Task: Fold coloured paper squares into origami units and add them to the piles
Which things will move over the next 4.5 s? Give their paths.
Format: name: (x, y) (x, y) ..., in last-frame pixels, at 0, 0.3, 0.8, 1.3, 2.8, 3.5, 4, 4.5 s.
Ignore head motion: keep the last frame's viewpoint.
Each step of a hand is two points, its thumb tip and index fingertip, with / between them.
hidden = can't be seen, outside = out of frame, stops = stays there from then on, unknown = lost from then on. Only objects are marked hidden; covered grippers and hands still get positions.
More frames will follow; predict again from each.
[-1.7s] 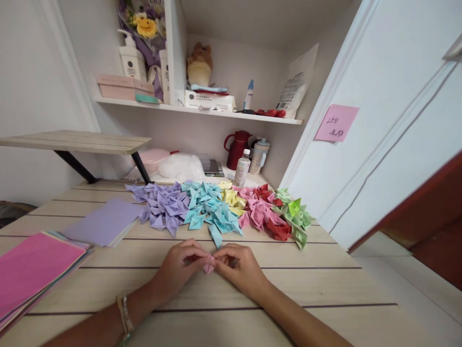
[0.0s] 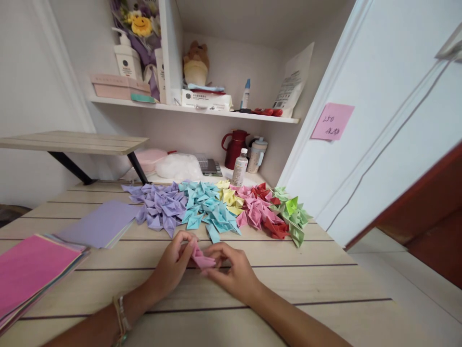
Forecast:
light pink origami unit: (203, 258) (201, 253) (206, 250) (205, 256) (210, 237) (207, 250) (208, 256) (207, 255)
left hand: (196, 242)/(196, 249) (197, 243)/(197, 238) (206, 256)/(205, 252) (208, 268)/(201, 258) (198, 242)/(199, 233) (200, 247)/(206, 241) (201, 248)/(203, 243) (204, 250)/(211, 246)
right hand: (204, 271)/(204, 255) (210, 261)/(208, 257) (219, 258)/(215, 259) (216, 264)/(213, 261) (225, 248)/(217, 235) (220, 253)/(210, 244) (213, 262)/(211, 247) (212, 265)/(216, 246)

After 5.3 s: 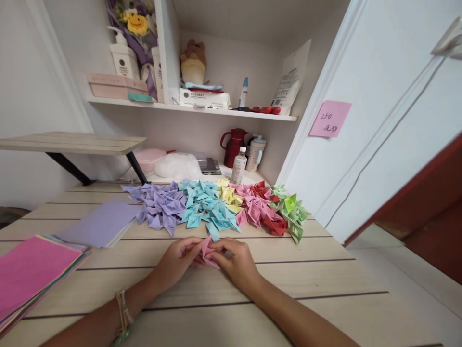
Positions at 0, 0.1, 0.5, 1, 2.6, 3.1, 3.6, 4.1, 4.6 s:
bright magenta paper square: (28, 269) (28, 269) (28, 269) (28, 269) outside outside (197, 245) (206, 226) (205, 223)
left hand: (204, 246)/(210, 243) (204, 247)/(210, 243) (205, 248)/(211, 244) (204, 247)/(208, 243) (203, 251)/(203, 246) (199, 251)/(202, 245) (190, 235)/(188, 219) (195, 239)/(194, 235) (194, 239)/(197, 230)
right hand: (207, 256)/(207, 251) (208, 255)/(207, 254) (210, 256)/(206, 253) (210, 252)/(208, 249) (52, 289)/(58, 292) (57, 272)/(67, 275) (230, 237)/(225, 233) (220, 235)/(222, 238) (223, 232)/(231, 212)

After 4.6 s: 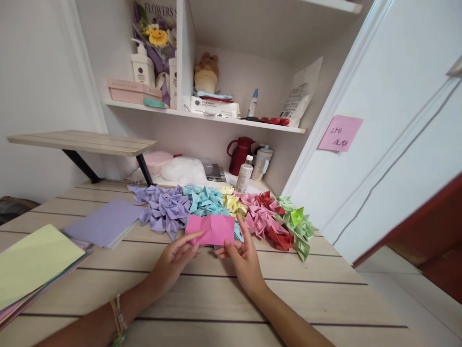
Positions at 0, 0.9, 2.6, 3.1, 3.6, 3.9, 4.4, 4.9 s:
bright magenta paper square: (210, 230) (204, 237) (215, 239) (204, 246) (206, 263) (205, 254) (213, 246) (207, 238)
left hand: (197, 246)/(200, 236) (203, 262)/(202, 249) (205, 256)/(201, 247) (201, 252)/(207, 249) (204, 265)/(208, 248) (199, 253)/(202, 236) (205, 266)/(209, 253) (201, 258)/(202, 237)
right hand: (227, 241)/(235, 220) (213, 256)/(210, 254) (212, 255)/(208, 259) (216, 257)/(214, 239) (219, 262)/(209, 246) (211, 273)/(205, 252) (216, 260)/(211, 255) (215, 255)/(217, 254)

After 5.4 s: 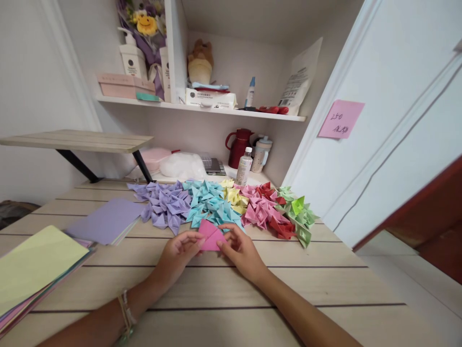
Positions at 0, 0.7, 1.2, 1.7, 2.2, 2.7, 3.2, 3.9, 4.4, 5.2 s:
bright magenta paper square: (210, 236) (211, 239) (217, 241) (213, 246) (213, 248) (214, 253) (214, 254) (214, 255) (213, 253) (216, 244)
left hand: (204, 242)/(203, 239) (207, 247)/(206, 246) (212, 256)/(210, 243) (211, 253)/(208, 256) (211, 253)/(208, 258) (212, 260)/(209, 267) (210, 262)/(208, 268) (212, 264)/(208, 270) (213, 256)/(210, 265) (209, 247)/(208, 254)
right hand: (219, 243)/(218, 230) (213, 255)/(212, 244) (214, 252)/(215, 243) (219, 244)/(217, 225) (217, 247)/(214, 229) (215, 250)/(212, 238) (215, 250)/(211, 238) (215, 253)/(211, 239) (216, 247)/(214, 237) (222, 241)/(225, 240)

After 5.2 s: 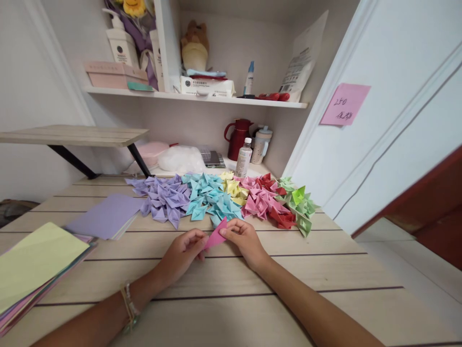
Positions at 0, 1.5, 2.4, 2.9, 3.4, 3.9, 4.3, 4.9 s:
bright magenta paper square: (216, 236) (223, 239) (216, 266) (221, 273) (218, 271) (214, 268) (215, 267) (217, 270)
left hand: (209, 239)/(208, 246) (212, 246)/(209, 243) (212, 247)/(211, 249) (214, 254)/(216, 256) (213, 251)/(212, 254) (211, 246)/(212, 249) (211, 246)/(211, 245) (213, 250)/(211, 252)
right hand: (221, 232)/(225, 232) (222, 227)/(214, 236) (216, 234)/(213, 243) (213, 241)/(211, 244) (214, 237)/(212, 245) (214, 237)/(212, 245) (219, 229)/(211, 236) (223, 226)/(210, 237)

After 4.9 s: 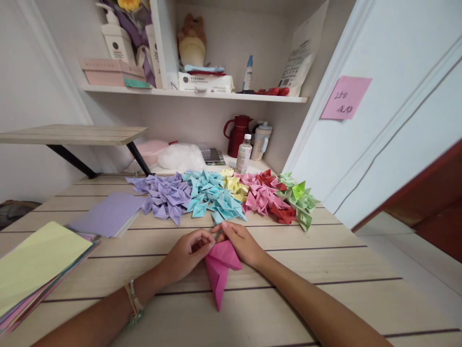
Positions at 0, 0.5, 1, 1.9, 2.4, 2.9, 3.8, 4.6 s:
bright magenta paper square: (219, 265) (216, 269) (214, 270) (203, 258) (197, 247) (207, 227) (209, 218) (198, 262)
left hand: (214, 245)/(213, 247) (214, 243)/(212, 244) (215, 244)/(213, 246) (206, 231)/(202, 223) (202, 226)/(199, 221) (198, 226)/(207, 236) (203, 225)/(202, 221) (205, 233)/(213, 222)
right hand: (224, 222)/(212, 233) (215, 242)/(209, 245) (217, 244)/(210, 246) (217, 242)/(210, 240) (215, 241)/(216, 213) (225, 222)/(225, 225) (231, 215)/(231, 221) (222, 230)/(220, 234)

